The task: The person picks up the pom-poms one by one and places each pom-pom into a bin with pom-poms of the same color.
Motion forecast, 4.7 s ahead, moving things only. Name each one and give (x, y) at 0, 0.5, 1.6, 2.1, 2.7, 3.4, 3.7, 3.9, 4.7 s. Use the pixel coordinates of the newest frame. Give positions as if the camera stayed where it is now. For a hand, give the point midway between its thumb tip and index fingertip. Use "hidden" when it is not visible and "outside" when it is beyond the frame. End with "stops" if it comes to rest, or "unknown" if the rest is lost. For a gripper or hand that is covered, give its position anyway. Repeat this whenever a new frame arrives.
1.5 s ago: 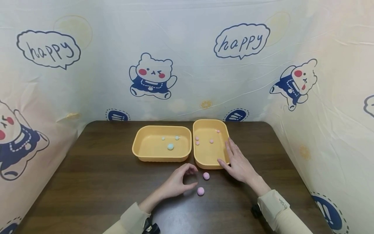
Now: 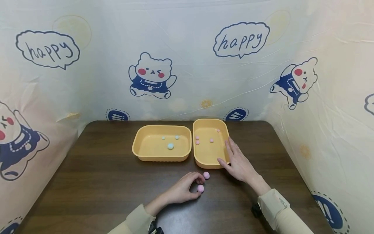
large pink pom-pom: (200, 189) (200, 188) (199, 183) (199, 180) (200, 178) (202, 175) (202, 174) (202, 172) (203, 165)
left hand: (198, 189) (197, 190) (196, 186) (197, 182) (197, 181) (199, 178) (199, 176) (200, 175) (200, 168)

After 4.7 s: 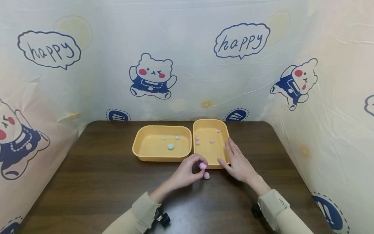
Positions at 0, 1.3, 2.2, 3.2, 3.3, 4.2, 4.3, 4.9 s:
large pink pom-pom: (203, 166) (204, 153) (206, 147) (204, 138) (205, 138) (209, 136) (209, 135) (204, 132)
left hand: (200, 169) (202, 156) (204, 149) (201, 140) (202, 140) (206, 136) stops

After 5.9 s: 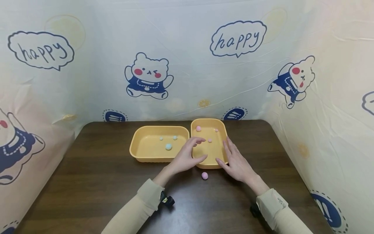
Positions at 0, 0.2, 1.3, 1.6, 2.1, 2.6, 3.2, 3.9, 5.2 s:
left hand: (200, 149) (200, 153) (191, 171) (192, 174) (195, 178) (197, 178) (200, 178) (204, 180) (204, 181)

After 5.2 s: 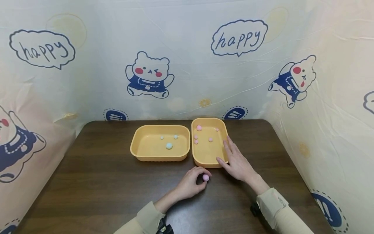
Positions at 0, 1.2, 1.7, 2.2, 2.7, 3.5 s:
large pink pom-pom: (206, 177) (201, 162) (204, 154) (206, 147) (207, 139) (206, 135)
left hand: (204, 180) (199, 165) (201, 157) (203, 149) (204, 141) (203, 136)

